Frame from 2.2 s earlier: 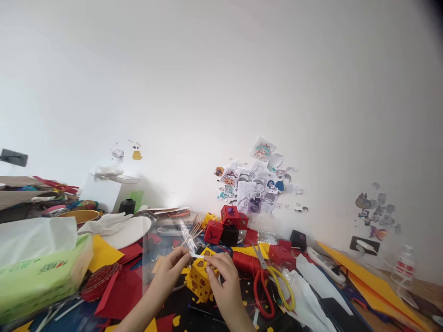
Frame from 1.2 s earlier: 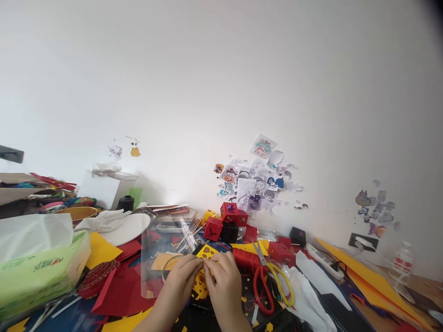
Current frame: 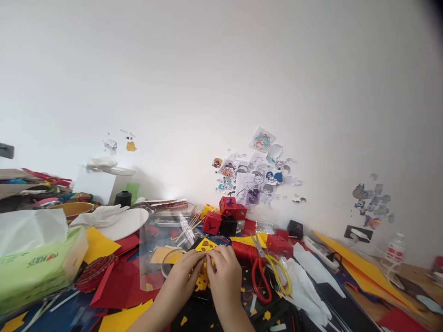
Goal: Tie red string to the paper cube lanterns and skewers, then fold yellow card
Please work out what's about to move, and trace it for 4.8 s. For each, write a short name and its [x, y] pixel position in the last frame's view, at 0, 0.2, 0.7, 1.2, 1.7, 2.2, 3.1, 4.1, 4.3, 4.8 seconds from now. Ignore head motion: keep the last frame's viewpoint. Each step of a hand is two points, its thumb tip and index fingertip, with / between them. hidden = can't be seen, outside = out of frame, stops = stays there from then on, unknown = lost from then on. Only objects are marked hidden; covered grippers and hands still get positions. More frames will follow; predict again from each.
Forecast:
strip of double-sided tape: [206, 253] [214, 256] [213, 252] [208, 252] [208, 257] [205, 254] [203, 255] [202, 253] [202, 254] [203, 258]
left hand: [202, 259]/[210, 257] [199, 255]/[205, 254] [200, 259]/[205, 256] [200, 259]/[205, 258] [200, 260]/[206, 257] [199, 260]/[206, 257] [202, 258]/[203, 264] [202, 258]/[203, 263] [200, 260]/[202, 266] [199, 262]/[200, 268]
right hand: [213, 254]/[206, 257] [217, 252]/[211, 254] [221, 246]/[213, 248] [213, 249]/[206, 251] [212, 252]/[207, 255] [211, 253]/[203, 254] [208, 257]/[200, 259] [206, 256]/[199, 257] [206, 257]/[199, 258] [207, 253]/[203, 257]

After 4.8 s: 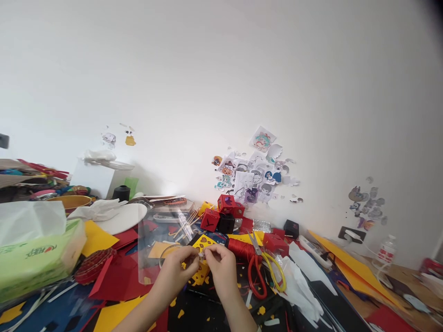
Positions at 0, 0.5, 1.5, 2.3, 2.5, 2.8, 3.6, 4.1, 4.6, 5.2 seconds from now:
strip of double-sided tape: [201, 254] [202, 249] [211, 247] [206, 251] [204, 252] [210, 250] [208, 251] stops
left hand: [197, 257]/[198, 263] [197, 253]/[195, 260] [187, 246]/[191, 248] [202, 253]/[199, 257] [202, 252]/[194, 258] [202, 248]/[199, 250] [208, 256]/[206, 256] [207, 254]/[199, 260] [203, 252]/[196, 264] [204, 254]/[196, 267]
right hand: [206, 249]/[202, 253] [219, 240]/[215, 243] [221, 239]/[215, 242] [215, 243]/[210, 243] [213, 244]/[210, 243] [215, 242]/[211, 242] [213, 246]/[203, 248] [214, 245]/[207, 246] [214, 245]/[209, 240] [211, 247]/[209, 250]

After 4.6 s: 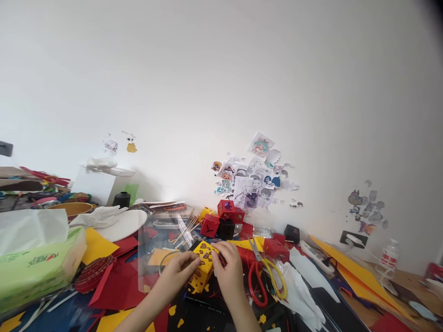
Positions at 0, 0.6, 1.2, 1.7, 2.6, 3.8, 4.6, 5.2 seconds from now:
piece of red string: hidden hidden hidden [221, 274] [224, 288] [219, 295] [214, 296] [215, 296]
left hand: [203, 258]/[196, 271] [204, 260]/[196, 274] [201, 259]/[192, 279] [209, 263]/[201, 242] [203, 259]/[202, 248] stops
right hand: [214, 252]/[209, 246] [211, 254]/[209, 256] [210, 255]/[211, 268] [225, 247]/[224, 256] [219, 254]/[217, 262] [215, 257]/[213, 266] [213, 255]/[214, 266] [213, 253]/[212, 264]

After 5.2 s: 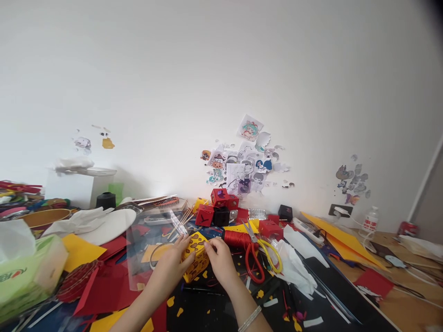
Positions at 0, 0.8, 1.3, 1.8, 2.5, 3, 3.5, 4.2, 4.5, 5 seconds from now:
yellow paper cube lantern: [195, 255] [196, 256] [196, 255] [197, 256] [198, 256] [198, 256] [197, 255] [194, 257] [189, 247] [179, 232]
piece of red string: [212, 282] [213, 281] [213, 281] [213, 281] [215, 280] [215, 282] [215, 284] [215, 282] [206, 267] [201, 245]
left hand: [193, 251]/[193, 237] [193, 251]/[193, 238] [193, 251]/[193, 238] [194, 252]/[194, 239] [198, 257]/[205, 244] [196, 258]/[203, 254] [196, 257]/[195, 235] [193, 254]/[189, 237] [182, 237]/[177, 231] [162, 227]/[161, 224]
right hand: [207, 243]/[207, 253] [207, 248]/[213, 249] [206, 247]/[211, 246] [207, 248]/[212, 247] [209, 246]/[214, 249] [209, 250]/[211, 247] [209, 249]/[213, 246] [207, 251]/[210, 249] [204, 255]/[207, 255] [209, 261]/[211, 265]

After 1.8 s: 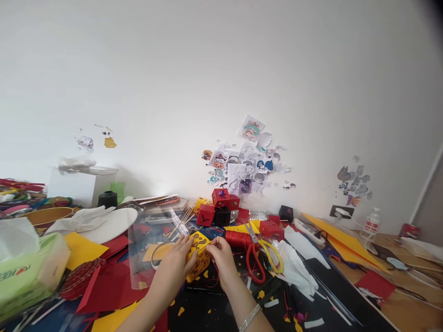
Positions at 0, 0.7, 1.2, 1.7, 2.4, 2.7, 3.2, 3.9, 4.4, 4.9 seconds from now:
yellow paper cube lantern: [198, 255] [199, 255] [199, 255] [198, 255] [195, 256] [190, 246] [182, 231] [235, 246] [187, 238] [181, 237]
piece of red string: [215, 280] [216, 279] [216, 282] [216, 283] [216, 281] [207, 267] [203, 245] [220, 204] [190, 201] [200, 231]
left hand: [196, 251]/[195, 238] [199, 256]/[206, 243] [198, 257]/[204, 254] [198, 257]/[196, 234] [195, 254]/[190, 236] [183, 236]/[178, 231] [164, 226]/[163, 223] [186, 240]/[187, 230] [184, 222]/[193, 223] [208, 232]/[209, 238]
right hand: [208, 248]/[213, 247] [211, 246]/[215, 249] [210, 249]/[212, 247] [210, 249]/[214, 245] [208, 251]/[211, 248] [205, 255]/[209, 255] [211, 260]/[213, 265] [213, 181]/[212, 179] [198, 200]/[195, 195] [205, 237]/[199, 238]

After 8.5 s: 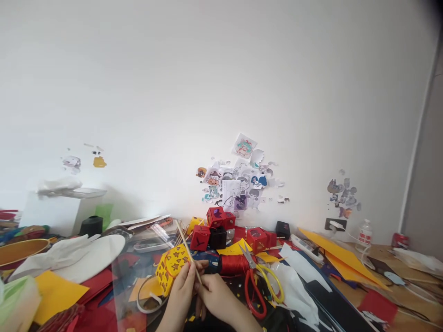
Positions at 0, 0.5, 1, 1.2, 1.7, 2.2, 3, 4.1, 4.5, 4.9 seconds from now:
piece of red string: hidden hidden [199, 271] [198, 273] [201, 270] [195, 277] [191, 278] [199, 278] [203, 278] [201, 274]
wooden skewer: [190, 255] [203, 264] [208, 279] [206, 283] [206, 289] [207, 296] [206, 302] [198, 308] [191, 317] [191, 312]
left hand: [199, 261]/[203, 262] [209, 264]/[212, 265] [214, 273]/[213, 283] [211, 270]/[213, 281] [215, 276]/[208, 267] [215, 276]/[212, 280] [215, 289]/[215, 275] [212, 272]/[208, 293] [213, 272]/[210, 272] [211, 270]/[205, 274]
right hand: [193, 279]/[191, 294] [203, 272]/[194, 280] [209, 270]/[215, 271] [212, 266]/[216, 266] [220, 260]/[218, 252] [219, 268]/[209, 264] [224, 264]/[215, 260] [215, 275]/[207, 267] [216, 276]/[207, 275] [214, 270]/[204, 269]

